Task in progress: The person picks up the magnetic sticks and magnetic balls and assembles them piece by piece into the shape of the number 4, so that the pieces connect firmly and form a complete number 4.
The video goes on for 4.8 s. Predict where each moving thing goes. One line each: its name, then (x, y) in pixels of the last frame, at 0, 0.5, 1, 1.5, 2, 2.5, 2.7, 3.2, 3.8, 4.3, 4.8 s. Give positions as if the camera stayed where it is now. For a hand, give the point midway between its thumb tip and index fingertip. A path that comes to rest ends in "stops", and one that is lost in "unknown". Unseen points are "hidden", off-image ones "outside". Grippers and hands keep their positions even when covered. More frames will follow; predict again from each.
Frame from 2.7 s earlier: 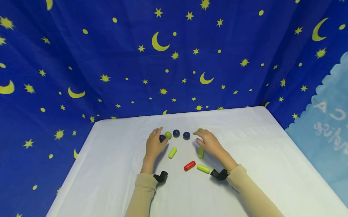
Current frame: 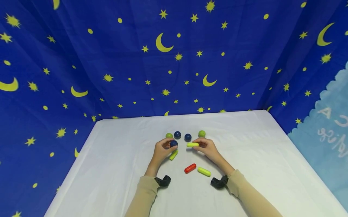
dark blue magnetic ball: (173, 144) (176, 145) (178, 145) (180, 146) (179, 145) (178, 144) stops
left hand: (174, 143) (177, 144) (179, 145) (181, 146) (180, 145) (179, 144) stops
right hand: (192, 145) (191, 145) (189, 146) (189, 146) (190, 145) (194, 141) (197, 138) (199, 133) (199, 134) (200, 134) (199, 137)

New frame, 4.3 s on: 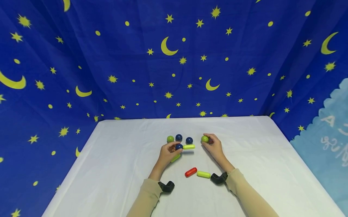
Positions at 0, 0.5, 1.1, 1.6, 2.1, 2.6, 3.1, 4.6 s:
dark blue magnetic ball: (179, 147) (178, 146) (178, 146) (179, 147) (178, 143) (177, 140) (179, 138) (179, 138)
yellow-green magnetic stick: (189, 147) (188, 146) (188, 146) (189, 147) (187, 146) (185, 145) (184, 146) (181, 146)
green magnetic ball: (205, 139) (203, 142) (200, 144) (198, 146) (197, 149) (194, 151) (190, 154) (183, 155)
right hand: (201, 138) (200, 141) (198, 145) (195, 147) (194, 148) (191, 151) (187, 155) (184, 154)

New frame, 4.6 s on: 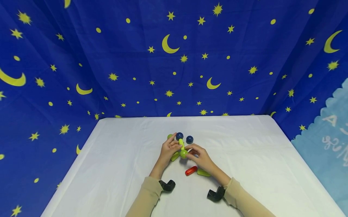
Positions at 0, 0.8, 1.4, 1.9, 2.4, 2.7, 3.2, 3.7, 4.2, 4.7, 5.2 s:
dark blue magnetic ball: (179, 136) (176, 135) (172, 134) (173, 134) (173, 135) (173, 135) (174, 136) (177, 138) (177, 139) (179, 142) (179, 143)
yellow-green magnetic stick: (182, 144) (177, 143) (173, 142) (174, 143) (174, 143) (175, 143) (176, 144) (177, 146) (179, 148) stops
green magnetic ball: (184, 154) (178, 152) (174, 151) (174, 152) (174, 153) (175, 153) (177, 154) (178, 156) (179, 158) stops
yellow-green magnetic stick: (175, 156) (175, 156) (175, 156) (176, 156) (182, 152) (185, 151) (188, 153) (188, 156) (189, 157) stops
left hand: (177, 139) (174, 138) (170, 137) (171, 137) (171, 137) (172, 138) (173, 138) (175, 140) (177, 142) (178, 143) (179, 144)
right hand: (184, 153) (181, 152) (178, 154) (177, 155) (182, 152) (187, 151) (190, 153) (190, 155) (191, 157) (191, 159) (191, 160)

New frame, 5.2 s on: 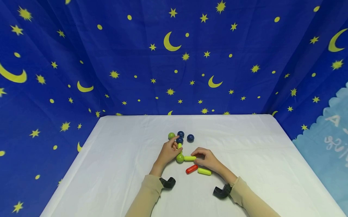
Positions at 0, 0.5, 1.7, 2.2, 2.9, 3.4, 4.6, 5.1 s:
dark blue magnetic ball: (190, 138) (190, 138) (190, 138) (191, 138) (195, 141) (200, 150) (200, 157) (201, 156)
right hand: (191, 159) (191, 158) (189, 137) (189, 138) (192, 141) (196, 151) (194, 159) (193, 158)

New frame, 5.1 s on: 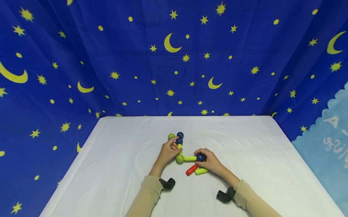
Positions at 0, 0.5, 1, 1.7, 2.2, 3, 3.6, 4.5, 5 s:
red magnetic stick: (191, 170) (191, 170) (191, 170) (192, 173) (193, 168) (197, 156) (199, 146) stops
right hand: (193, 159) (197, 157) (192, 166) (189, 173) (190, 169) (197, 158) (198, 149) stops

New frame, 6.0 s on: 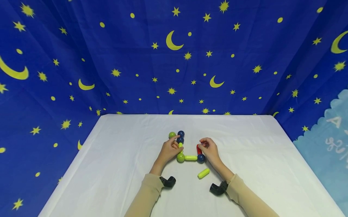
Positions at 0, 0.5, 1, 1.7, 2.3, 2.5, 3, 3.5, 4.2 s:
dark blue magnetic ball: (181, 134) (181, 134) (181, 134) (181, 133) (181, 133) (182, 133) (190, 132) (195, 136) (198, 139)
right hand: (198, 144) (195, 135) (187, 130) (180, 131) (179, 132) (180, 132) (188, 130) (193, 135) (196, 138)

